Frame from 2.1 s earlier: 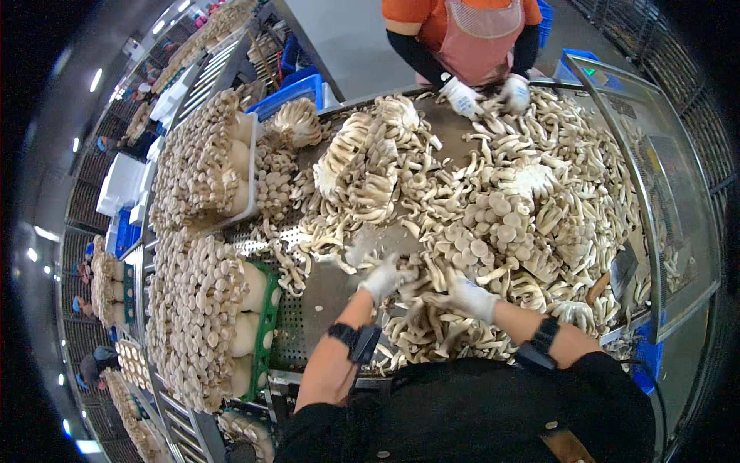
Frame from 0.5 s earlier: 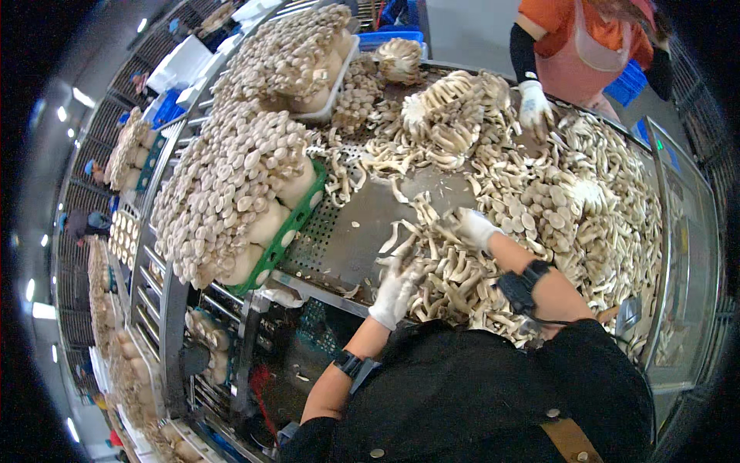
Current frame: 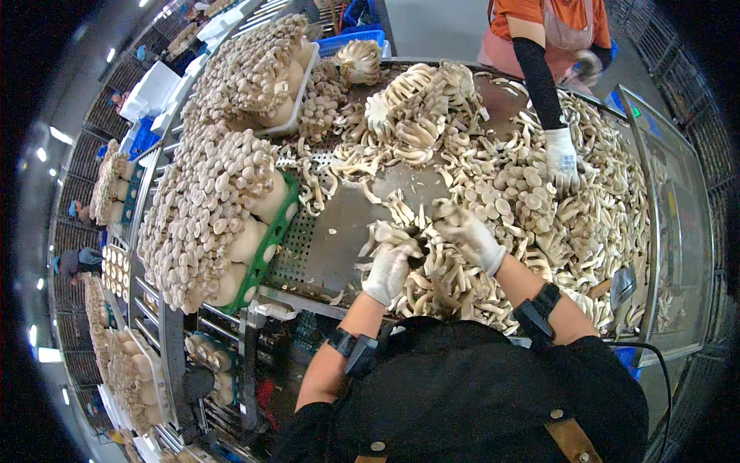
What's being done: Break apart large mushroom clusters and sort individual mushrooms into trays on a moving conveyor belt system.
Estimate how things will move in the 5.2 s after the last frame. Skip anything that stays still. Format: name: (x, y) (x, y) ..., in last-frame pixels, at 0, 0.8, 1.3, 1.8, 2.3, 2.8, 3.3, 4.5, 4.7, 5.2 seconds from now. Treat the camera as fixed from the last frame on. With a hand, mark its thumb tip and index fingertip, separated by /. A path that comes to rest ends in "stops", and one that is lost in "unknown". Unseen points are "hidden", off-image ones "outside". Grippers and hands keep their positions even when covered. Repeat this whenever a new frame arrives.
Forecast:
large mushroom cluster: (590, 310) (590, 310) (566, 307) (549, 304) (573, 281) (473, 253) (465, 256) (426, 239) (449, 248) (417, 243)
left hand: (430, 252)/(432, 241) (431, 247)/(440, 243) (407, 235)/(408, 219) (431, 250)/(423, 224) (485, 253)/(523, 265) (464, 278)/(458, 233) (453, 272)/(461, 255) (438, 258)/(433, 238) (438, 274)/(438, 240) (444, 255)/(440, 229)
right hand: (437, 239)/(433, 221) (443, 255)/(448, 231) (487, 265)/(496, 236) (562, 299)/(559, 284) (535, 300)/(553, 265) (482, 243)/(478, 214) (464, 275)/(473, 250) (460, 253)/(465, 235) (453, 253)/(468, 228) (457, 243)/(468, 215)

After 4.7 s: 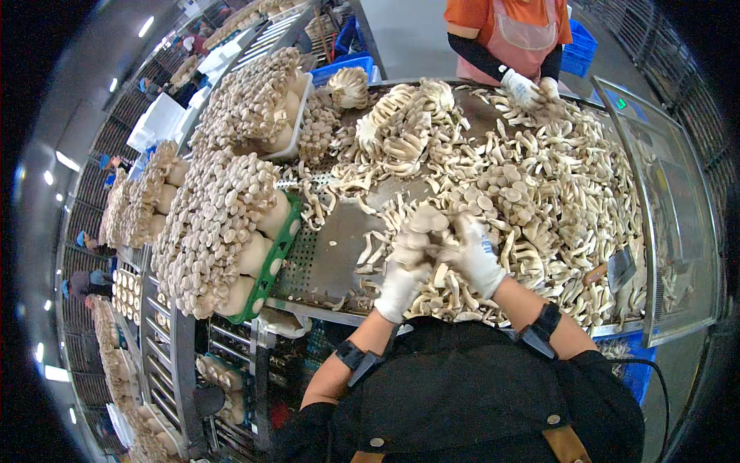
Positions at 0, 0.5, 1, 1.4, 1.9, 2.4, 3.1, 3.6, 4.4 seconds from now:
large mushroom cluster: (419, 234) (391, 229) (388, 230) (422, 240) (405, 244) hidden hidden hidden hidden
flat-capped mushroom cluster: (474, 201) (474, 201) (474, 201) (474, 201) (474, 201) (474, 201) (453, 234) (416, 228) (406, 232)
left hand: (424, 269)/(420, 238) (424, 250)/(419, 227) (394, 247)/(398, 223) (414, 252)/(423, 230) (420, 250)/(425, 240) (395, 251)/(391, 240) (447, 264)/(449, 241) (416, 243)/(412, 227) (404, 243)/(412, 230)
right hand: (433, 247)/(445, 223) (437, 239)/(446, 213) (457, 234)/(461, 194) (438, 239)/(435, 222) (440, 248)/(437, 231) (509, 258)/(506, 231) (478, 256)/(479, 233) (451, 252)/(454, 231) (452, 239)/(457, 227)

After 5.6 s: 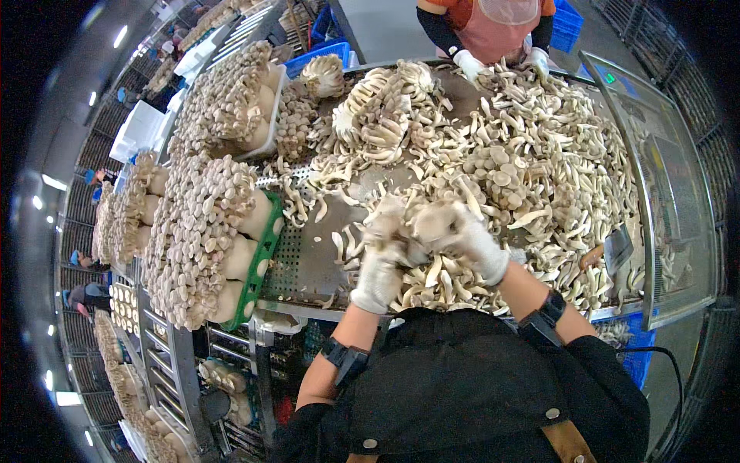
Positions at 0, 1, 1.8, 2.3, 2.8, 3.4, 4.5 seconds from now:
flat-capped mushroom cluster: (387, 223) (402, 232) (396, 246) hidden hidden hidden hidden
left hand: (401, 243)/(396, 223) (410, 261)/(408, 231) (416, 262)/(423, 253) (343, 234)/(344, 243) (395, 235)/(395, 227) (380, 225)/(376, 213) (359, 235)/(356, 216)
right hand: (428, 243)/(429, 211) (427, 247)/(431, 227) (436, 260)/(435, 234) (459, 277)/(457, 259) (413, 242)/(425, 214) (391, 212)/(391, 192) (405, 216)/(404, 203)

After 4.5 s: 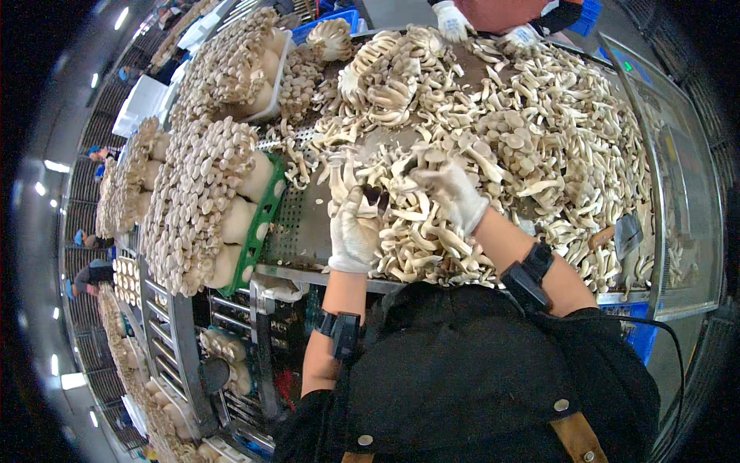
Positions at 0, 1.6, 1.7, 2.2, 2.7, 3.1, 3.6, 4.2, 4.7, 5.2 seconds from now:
brown-capped mushroom cluster: hidden (577, 185) (577, 185) (577, 185) (577, 185) (577, 185) (577, 185) (577, 185) (575, 169) (545, 201)
left hand: (360, 195)/(358, 176) (458, 260)/(482, 239) (469, 237)/(481, 214) (512, 263)/(509, 232) (550, 210)/(545, 186) (488, 208)/(492, 197) (481, 228)/(494, 218) (503, 237)/(503, 212) (469, 203)/(472, 189) (530, 237)/(523, 187)
right hand: (409, 177)/(408, 164) (498, 270)/(497, 253) (491, 245)/(498, 225) (535, 218)/(550, 192) (548, 228)/(553, 197) (529, 221)/(532, 205) (497, 243)/(502, 202) (514, 251)/(512, 228) (561, 181)/(569, 160) (567, 219)/(551, 181)

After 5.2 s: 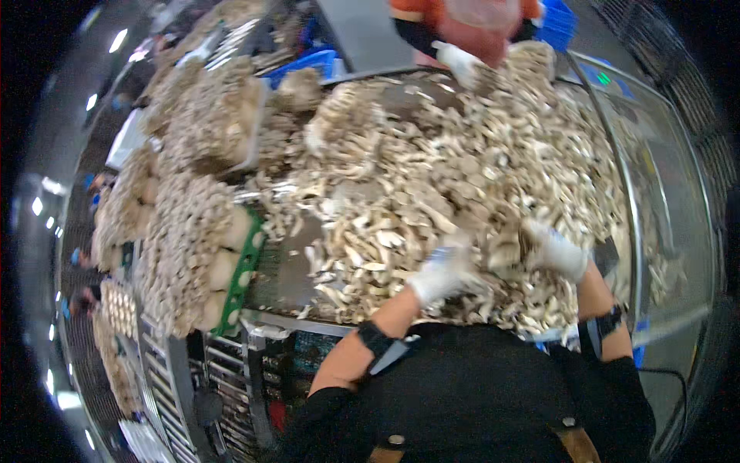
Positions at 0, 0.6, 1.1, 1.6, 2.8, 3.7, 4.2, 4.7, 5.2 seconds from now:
brown-capped mushroom cluster: (505, 247) (426, 217) (435, 213) (431, 211) (432, 205) (466, 217) (464, 214) hidden hidden
left hand: (485, 287)/(480, 237) (428, 245)/(409, 227) (439, 241)/(428, 224) (428, 247)/(431, 225) (433, 237)/(404, 209) (453, 242)/(459, 234) (462, 237)/(454, 228) (472, 250)/(461, 237) (439, 240)/(425, 231)
right hand: (527, 264)/(510, 227) (468, 235)/(475, 207) (466, 237)/(466, 212) (468, 224)/(466, 195) (464, 209)/(466, 184) (477, 242)/(468, 219) (477, 233)/(466, 223) (468, 244)/(457, 235) (465, 222)/(449, 205)

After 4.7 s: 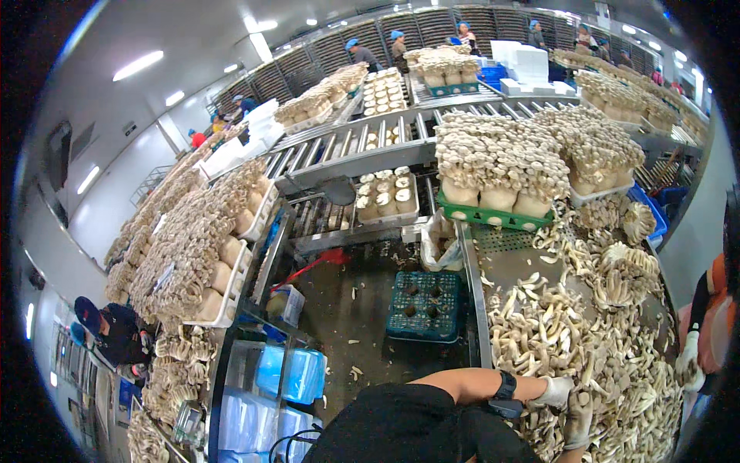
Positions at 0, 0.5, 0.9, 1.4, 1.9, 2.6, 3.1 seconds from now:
left hand: (565, 406)/(571, 395) (568, 378)/(571, 366) (565, 388)/(567, 385) (565, 381)/(569, 366) (492, 280)/(486, 268) (512, 276)/(521, 268) (438, 196)/(438, 194)
right hand: (575, 398)/(581, 388) (587, 392)/(595, 377) (577, 385)/(576, 374) (592, 391)/(601, 376) (486, 345)/(491, 321) (573, 328)/(578, 327) (502, 235)/(496, 228)

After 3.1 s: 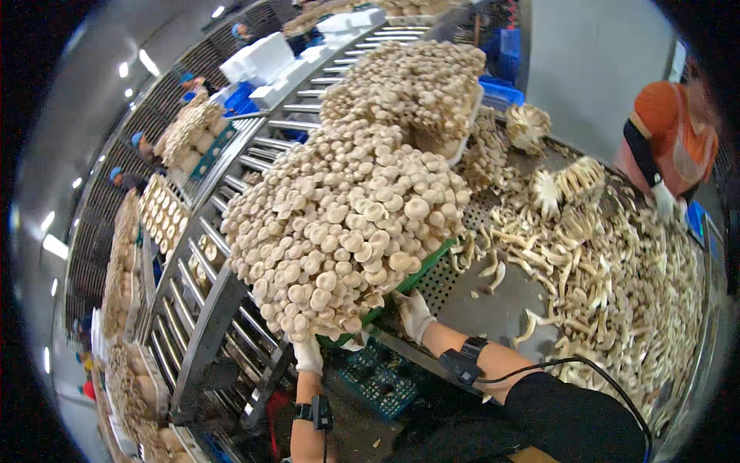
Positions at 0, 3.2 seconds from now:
green tray of mushroom bottles: (345, 231) (436, 344)
left hand: (305, 324)/(300, 316) (188, 273)/(189, 267)
right hand: (403, 285)/(388, 282) (267, 286)/(271, 275)

